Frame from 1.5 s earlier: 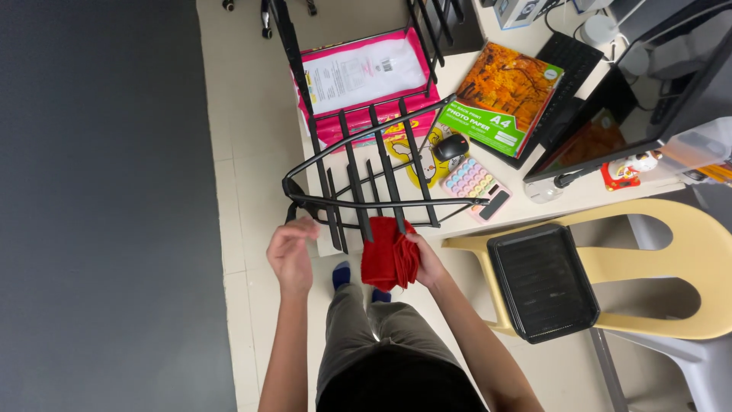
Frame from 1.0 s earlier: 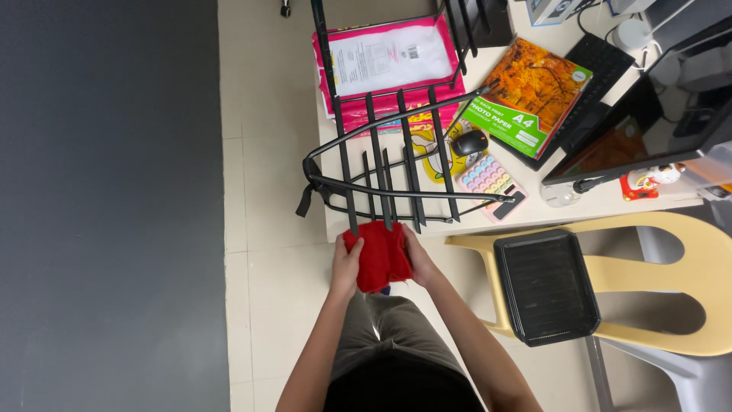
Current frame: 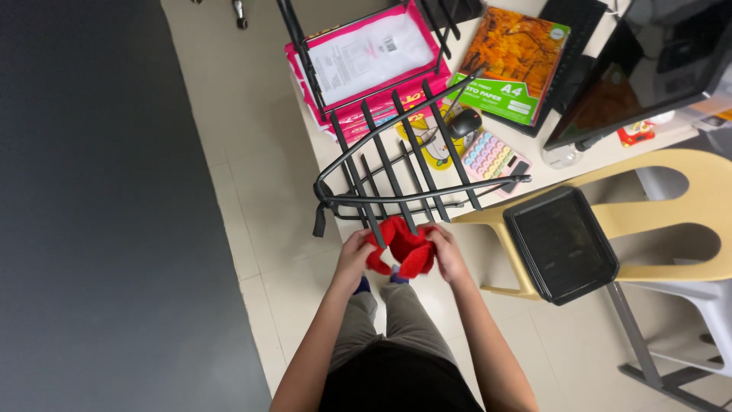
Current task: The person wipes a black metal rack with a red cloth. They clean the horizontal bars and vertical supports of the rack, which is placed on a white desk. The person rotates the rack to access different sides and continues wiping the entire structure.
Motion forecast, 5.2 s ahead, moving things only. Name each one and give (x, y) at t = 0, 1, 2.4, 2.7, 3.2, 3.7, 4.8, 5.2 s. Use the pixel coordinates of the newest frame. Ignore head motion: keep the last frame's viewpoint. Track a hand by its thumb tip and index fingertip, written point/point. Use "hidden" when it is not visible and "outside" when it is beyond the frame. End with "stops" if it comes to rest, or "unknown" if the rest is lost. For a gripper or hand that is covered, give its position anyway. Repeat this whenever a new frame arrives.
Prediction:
black metal rack with ribbon: (406, 166) (419, 158) (407, 146) (407, 143) (398, 140) (397, 142) (413, 148) (415, 150)
red cloth: (401, 248) (425, 230) (388, 192) (382, 167) (366, 186) (360, 170) (370, 159) (379, 212)
left hand: (376, 245)/(374, 228) (346, 198)/(345, 199) (324, 176)/(327, 179) (324, 171)/(330, 178) (321, 170)/(329, 178) (322, 173)/(324, 165) (335, 169)/(336, 161) (338, 168)/(338, 161)
right hand: (431, 234)/(424, 229) (444, 211)/(434, 202) (348, 198)/(337, 195) (340, 195)/(336, 195) (330, 208)/(323, 192) (325, 193)/(319, 183) (328, 163)/(325, 158) (343, 225)/(341, 213)

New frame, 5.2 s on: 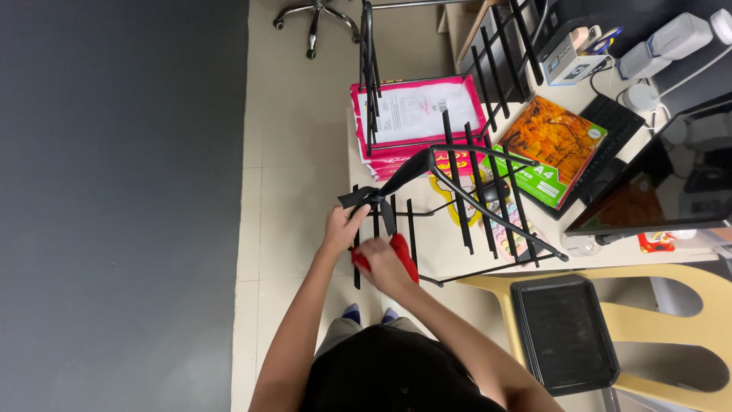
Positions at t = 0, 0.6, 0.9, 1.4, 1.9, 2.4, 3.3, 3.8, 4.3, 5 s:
red cloth: (397, 257) (401, 212) (399, 271) (400, 246) (404, 242) (426, 206) (418, 241) (415, 211) (428, 270) (428, 280)
left hand: (367, 207)/(368, 200) (378, 212)/(370, 215) (377, 209)/(367, 216) (380, 209)/(366, 217) (375, 206)/(371, 208) (371, 210)/(368, 210) (366, 209)/(364, 202) stops
right hand: (358, 262)/(359, 250) (362, 208)/(363, 199) (360, 286)/(358, 273) (362, 243)/(366, 229) (362, 242)/(359, 226) (394, 198)/(390, 185) (379, 235)/(377, 222) (377, 200)/(375, 197) (387, 275)/(383, 266) (391, 292)/(387, 282)

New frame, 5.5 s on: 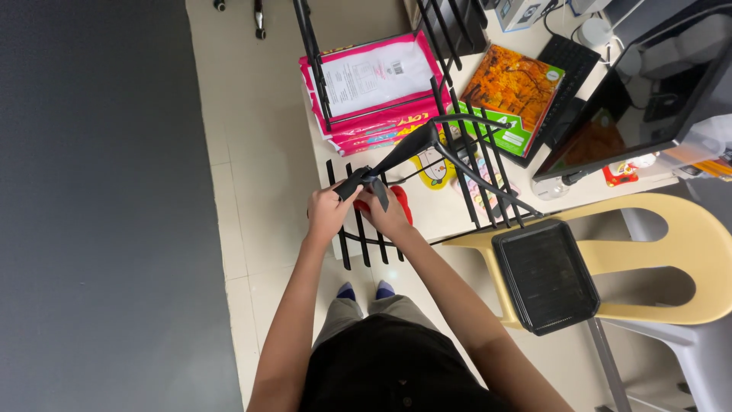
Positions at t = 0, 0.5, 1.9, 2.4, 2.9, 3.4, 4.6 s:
black metal rack with ribbon: (426, 181) (413, 183) (393, 184) (393, 186) (392, 182) stops
red cloth: (396, 204) (401, 236) (389, 193) (388, 211) (382, 190) (391, 238) (406, 248)
left hand: (360, 187)/(354, 184) (358, 178)/(347, 184) (323, 193)/(321, 184) (321, 195)/(320, 186) (323, 193)/(319, 184) (326, 189)/(321, 182) (326, 187)/(320, 178)
right hand: (363, 209)/(357, 194) (391, 237)/(385, 224) (351, 187)/(352, 174) (355, 203)/(355, 187) (351, 175)/(351, 162) (358, 242)/(354, 234) (370, 235)/(369, 229)

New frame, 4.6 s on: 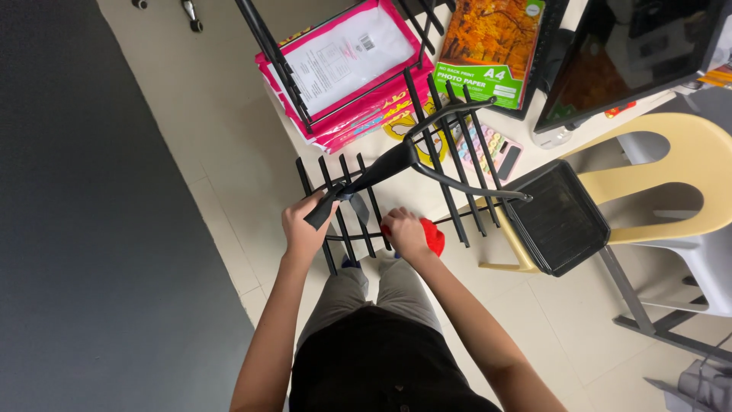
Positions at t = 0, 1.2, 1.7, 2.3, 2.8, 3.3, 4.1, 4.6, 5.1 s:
black metal rack with ribbon: (406, 176) (402, 174) (408, 184) (405, 184) (412, 186) (421, 198) (420, 183) (412, 183) (414, 170)
red cloth: (428, 236) (405, 161) (410, 184) (416, 227) (418, 216) (421, 244) (460, 243) (470, 239) (437, 224)
left hand: (336, 201)/(327, 193) (326, 206)/(320, 196) (332, 208)/(321, 204) (330, 206)/(319, 207) (340, 208)/(327, 209) (362, 212)/(352, 208) (427, 185)/(410, 178) (337, 224)/(333, 210) (341, 240)/(346, 219)
right hand: (386, 229)/(384, 223) (366, 173)/(365, 162) (370, 176)/(367, 167) (392, 245)/(385, 239) (388, 229)/(385, 217) (401, 269)/(397, 259) (452, 242)/(458, 224) (469, 222)/(466, 206) (470, 185)/(446, 184)

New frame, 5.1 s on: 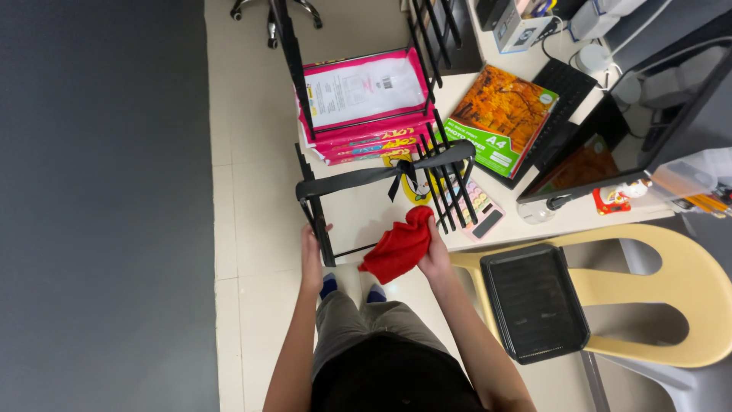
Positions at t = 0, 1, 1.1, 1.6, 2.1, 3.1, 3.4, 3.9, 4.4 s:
black metal rack with ribbon: (383, 190) (390, 194) (394, 194) (391, 200) (397, 196) (383, 182) stops
red cloth: (398, 246) (401, 262) (405, 263) (412, 256) (400, 251) (376, 201) (376, 208) (372, 195) (370, 207)
left hand: (306, 233)/(318, 219) (400, 215)/(393, 223) (409, 217)/(398, 226) (372, 270)/(370, 272) (325, 245)/(331, 243) (326, 217)/(325, 220) (323, 218)/(322, 224) (325, 221)/(323, 229) (322, 224)/(319, 230)
right hand: (432, 217)/(413, 214) (409, 235)/(399, 231) (415, 234)/(404, 231) (432, 234)/(419, 230) (425, 225)/(411, 221) (338, 203)/(333, 202) (334, 214)/(329, 206) (329, 183)/(331, 175) (327, 205)/(329, 199)

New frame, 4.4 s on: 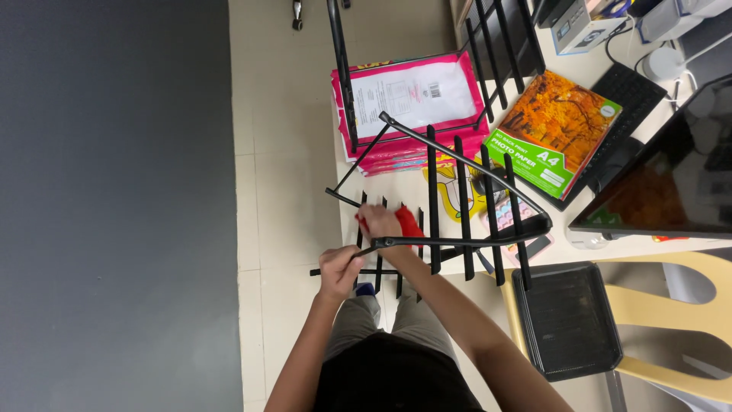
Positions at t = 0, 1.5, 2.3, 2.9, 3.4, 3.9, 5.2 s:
red cloth: (406, 227) (421, 276) (427, 257) (425, 253) (429, 260) (430, 227) (448, 241)
right hand: (359, 221)/(362, 216) (381, 283)/(384, 273) (383, 267)/(384, 257) (383, 253)/(384, 242) (383, 262)/(386, 252) (385, 226)/(387, 221) (404, 238)/(405, 232)

